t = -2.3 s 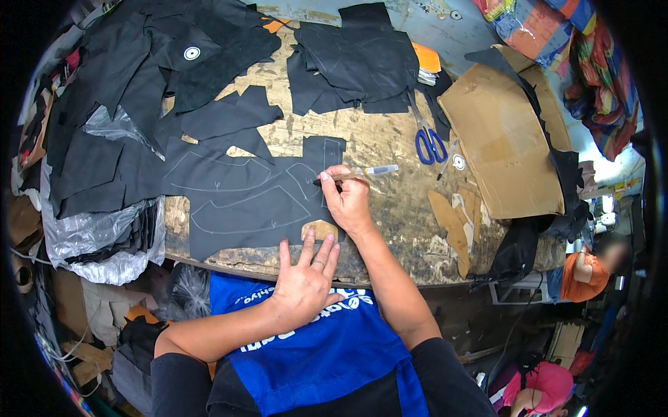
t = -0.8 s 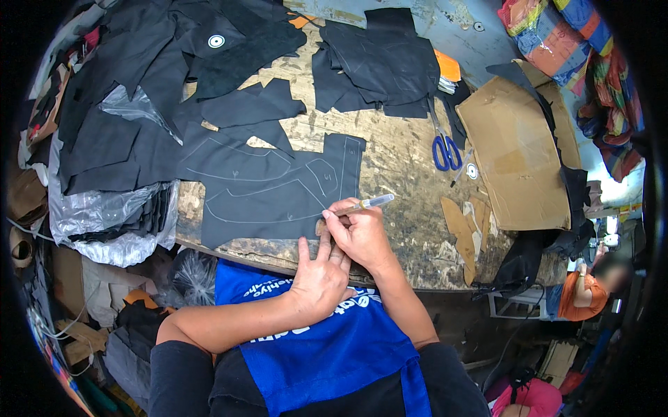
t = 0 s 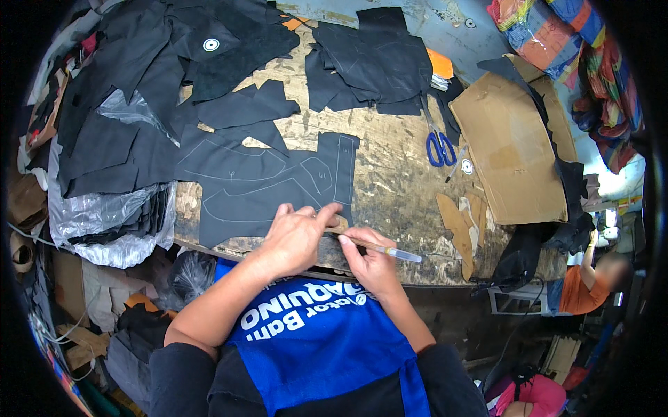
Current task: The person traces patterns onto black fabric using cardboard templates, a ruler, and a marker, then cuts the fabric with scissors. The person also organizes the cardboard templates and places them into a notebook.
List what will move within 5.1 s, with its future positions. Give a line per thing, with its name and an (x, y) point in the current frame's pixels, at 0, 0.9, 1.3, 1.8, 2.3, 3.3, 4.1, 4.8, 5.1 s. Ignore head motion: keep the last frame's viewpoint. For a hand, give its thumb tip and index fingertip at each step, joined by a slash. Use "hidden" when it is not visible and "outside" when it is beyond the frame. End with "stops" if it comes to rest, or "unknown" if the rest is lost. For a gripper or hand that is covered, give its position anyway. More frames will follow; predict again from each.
clear marking pen: (380, 248) (367, 236) (398, 226) (385, 234) (403, 226) (387, 230) (350, 219) (591, 148) (552, 183)
black fabric with numbered outlines: (266, 188) (266, 188) (266, 188) (266, 188) (266, 188) (266, 188) (270, 185) (501, 77) (564, 123)
small rounded cardboard template: (336, 223) (336, 223) (331, 226) (314, 244) (332, 226) (333, 223) (306, 237) (307, 253) (309, 247)
left hand: (308, 238)/(336, 207) (300, 230)/(333, 195) (321, 269)/(332, 238) (316, 292)/(310, 257) (338, 288)/(326, 239) (336, 278)/(331, 235) (305, 269)/(303, 245) (290, 260)/(298, 243) (291, 254)/(298, 239)
right hand: (340, 239)/(343, 235) (344, 234)/(346, 232) (360, 217)/(359, 216) (345, 222)/(346, 222) (364, 216)/(362, 217) (350, 218)/(350, 214) (342, 201)/(357, 186) (566, 101)/(579, 101) (596, 167)/(603, 172)

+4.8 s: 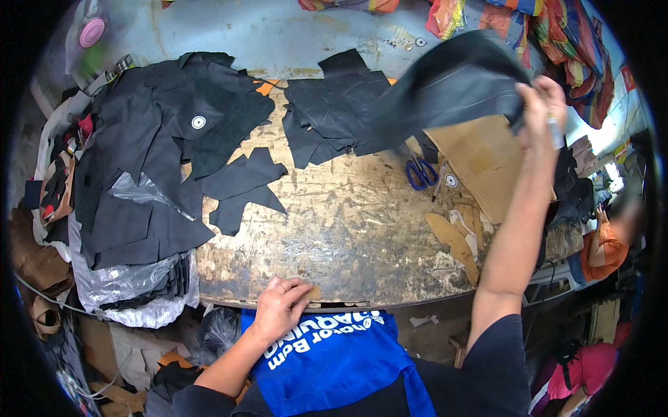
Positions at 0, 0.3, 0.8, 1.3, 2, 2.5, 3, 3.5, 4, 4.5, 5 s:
clear marking pen: (552, 123) (519, 174) (434, 263) (348, 157) (366, 186) (385, 192) stops
black fabric with numbered outlines: (454, 89) (532, 104) (538, 145) (538, 145) (538, 145) (538, 145) (538, 145) (538, 145) hidden hidden hidden
small rounded cardboard template: (310, 291) (306, 289) (397, 242) hidden hidden hidden hidden hidden hidden hidden hidden
tapered black fabric piece with traced lines: (334, 106) (334, 106) (334, 106) (334, 106) (314, 181) (301, 197) (307, 197) (305, 198) (305, 195) (301, 194) (295, 191)
stack of marked black fabric sheets: (343, 68) (343, 68) (343, 68) (343, 68) (343, 68) (360, 102) (355, 98) (406, 114) (545, 152) stops
blue-handled scissors: (416, 168) (416, 168) (416, 168) (416, 168) (416, 168) (416, 168) (416, 168) (416, 168) (416, 168) (416, 168) (398, 180)
left hand: (305, 301)/(309, 286) (305, 296)/(309, 282) (382, 244)/(380, 233) (332, 195)/(344, 192) (296, 186)/(301, 179) (287, 190)/(283, 183) (290, 190)/(287, 185) (290, 190)/(288, 183) (287, 181)/(285, 180) (281, 201)/(250, 164) (286, 215)/(274, 188)
right hand: (519, 87)/(532, 81) (574, 134)/(583, 135) (406, 244)/(416, 232) (344, 150)/(344, 141) (369, 180)/(365, 172) (381, 125)/(392, 121) (377, 99)/(384, 98) (439, 45)/(443, 39) (547, 157)/(556, 161) (433, 185)/(426, 168) (415, 194)/(413, 170)

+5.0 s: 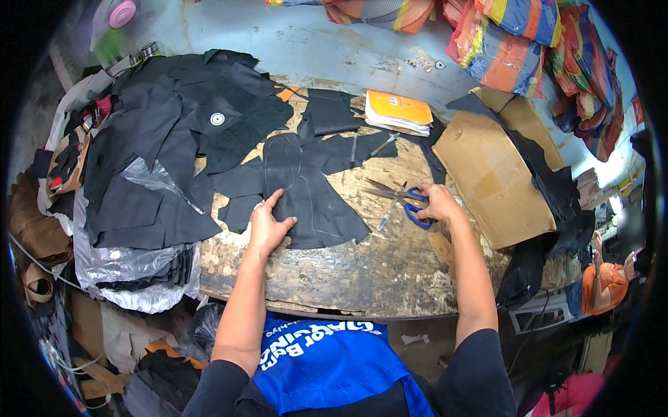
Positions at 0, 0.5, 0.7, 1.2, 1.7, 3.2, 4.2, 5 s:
tapered black fabric piece with traced lines: (305, 198) (298, 191) (308, 178) (290, 196) (289, 202) (347, 252) hidden hidden
blue-handled scissors: (405, 198) (394, 258) (347, 294) (332, 282) (329, 287) (375, 269) (339, 217) (297, 180)
bunch of brown cardboard templates: (440, 248) (440, 248) (440, 248) (440, 248) (440, 248) (440, 248) (440, 248) (433, 260)
left hand: (293, 220)/(284, 193) (299, 195)/(286, 163) (298, 190)/(280, 142) (279, 214)/(255, 167) (267, 227)/(243, 161) (308, 276)/(337, 226) (368, 251)/(364, 223) (378, 238)/(377, 229)
right hand: (420, 213)/(420, 190) (394, 273)/(386, 270) (358, 337)/(333, 300) (319, 340)/(314, 279) (307, 315)/(325, 303) (364, 281)/(374, 253) (510, 183)/(528, 170) (427, 255)/(454, 252)

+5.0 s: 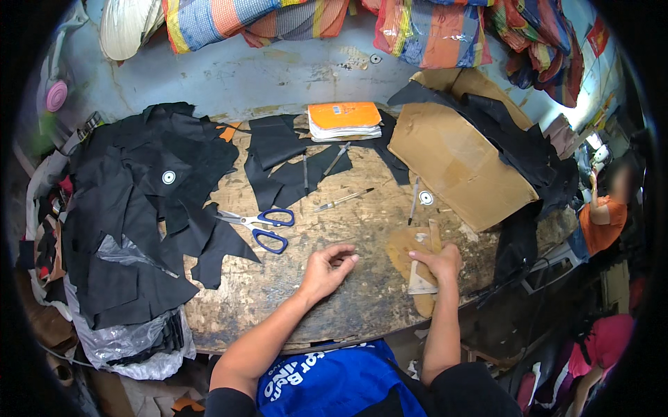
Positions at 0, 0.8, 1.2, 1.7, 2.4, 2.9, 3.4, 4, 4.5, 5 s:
bunch of brown cardboard templates: (415, 263) (299, 226) (295, 226) (296, 228) (295, 228) (292, 228) (297, 227) (288, 220) (274, 217) (255, 212)
narrow cardboard strip template: (434, 236) (322, 202) (338, 203) (361, 205) (352, 210) (357, 210) (370, 208) (367, 215) (346, 225) (328, 242)
white speckled template: (420, 279) (302, 241) (301, 241) (302, 240) (300, 241) (298, 241) (304, 242) (312, 219) (322, 211) (311, 294)
small curved slotted template: hidden hidden hidden hidden hidden hidden hidden (267, 221) (263, 217) (254, 216)
leaf-shaped brown template: hidden hidden hidden (303, 214) (299, 210) (296, 207) (309, 218) (357, 183) (339, 234) (341, 294)
left hand: (352, 258)/(350, 249) (307, 242)/(320, 231) (309, 244)/(319, 233) (312, 246)/(317, 232) (310, 245)/(312, 232) (309, 246)/(312, 231) (314, 251)/(314, 233) (307, 244)/(303, 226) (284, 224)/(290, 216) (259, 224)/(267, 209)
right hand: (410, 258)/(438, 245) (319, 213)/(321, 193) (325, 213)/(327, 191) (338, 207)/(350, 195) (341, 201)/(332, 208) (351, 198)/(326, 208) (358, 198)/(356, 187) (362, 202)/(353, 188) (333, 218)/(331, 207) (312, 280)/(308, 271)

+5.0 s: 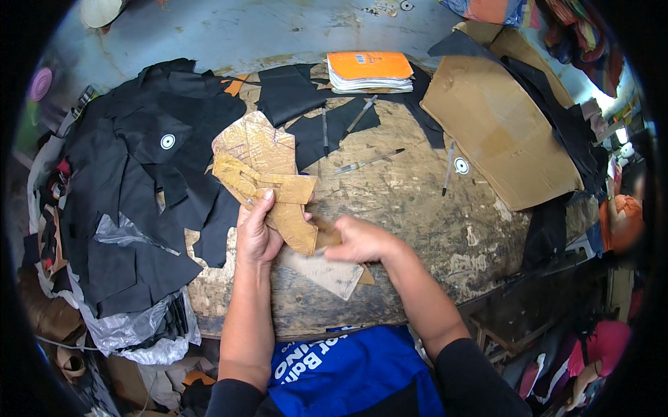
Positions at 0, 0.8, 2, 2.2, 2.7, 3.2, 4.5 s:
bunch of brown cardboard templates: (264, 177) (274, 177) (260, 172) (253, 171) (249, 172) (248, 169) (214, 172)
narrow cardboard strip template: (357, 226) (319, 258) (319, 258) (319, 258) (319, 258) (319, 258) (310, 253)
white speckled template: (329, 273) (311, 283) stops
small curved slotted template: (263, 181) (293, 184) (419, 165) stops
long tapered brown template: hidden hidden (289, 178) (319, 152) (358, 131) (353, 133) (236, 178)
left hand: (268, 192)/(278, 173) (294, 198)/(293, 178) (294, 203)/(278, 176) (267, 193)/(272, 172) (208, 207)/(246, 164) (206, 199)/(246, 162) (232, 182)/(224, 166)
right hand: (330, 256)/(325, 244) (329, 207)/(341, 188) (309, 223)/(313, 200) (328, 203)/(334, 181) (356, 184)/(362, 163) (355, 186)/(358, 162) (330, 273)/(329, 238)

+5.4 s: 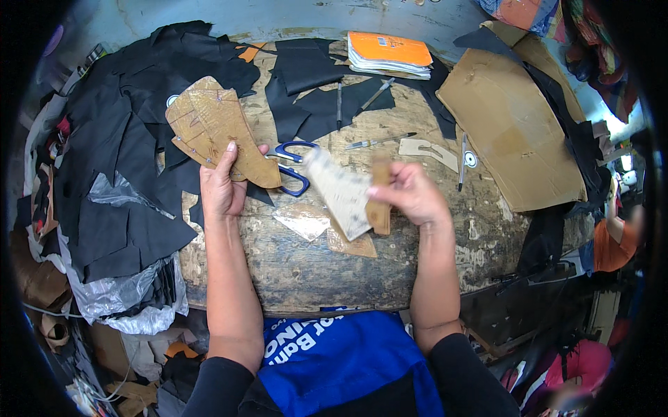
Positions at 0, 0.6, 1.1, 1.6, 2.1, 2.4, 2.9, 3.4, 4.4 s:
bunch of brown cardboard templates: (217, 130) (287, 145) (304, 151) (304, 154) (251, 140) (227, 138) (291, 149) (308, 158) (306, 162)
narrow cardboard strip template: (380, 196) (365, 177) (346, 183) (342, 180) (281, 145) (253, 137) (325, 161) (336, 172) (317, 161)
white speckled template: (341, 193) (323, 164) (327, 157) (324, 157) (257, 134) (230, 129) (300, 143) (318, 153) (306, 147)
leaf-shaped brown template: (326, 232) (326, 232) (326, 232) (326, 232) (326, 232) (329, 235) (358, 160) (348, 179) (318, 173)
left hand: (234, 145)/(237, 130) (310, 172)/(307, 151) (326, 183)/(322, 160) (328, 187)/(319, 156) (278, 159)/(263, 135) (254, 153)/(238, 130) (308, 175)/(297, 146) (323, 186)/(316, 161) (320, 186)/(316, 172)
right hand: (366, 194)/(364, 181) (358, 165)/(359, 156) (340, 177)/(348, 149) (348, 172)/(374, 145) (328, 206)/(344, 183) (335, 231)/(339, 199) (366, 157)/(360, 148) (364, 135)/(363, 131) (400, 55)/(404, 61)

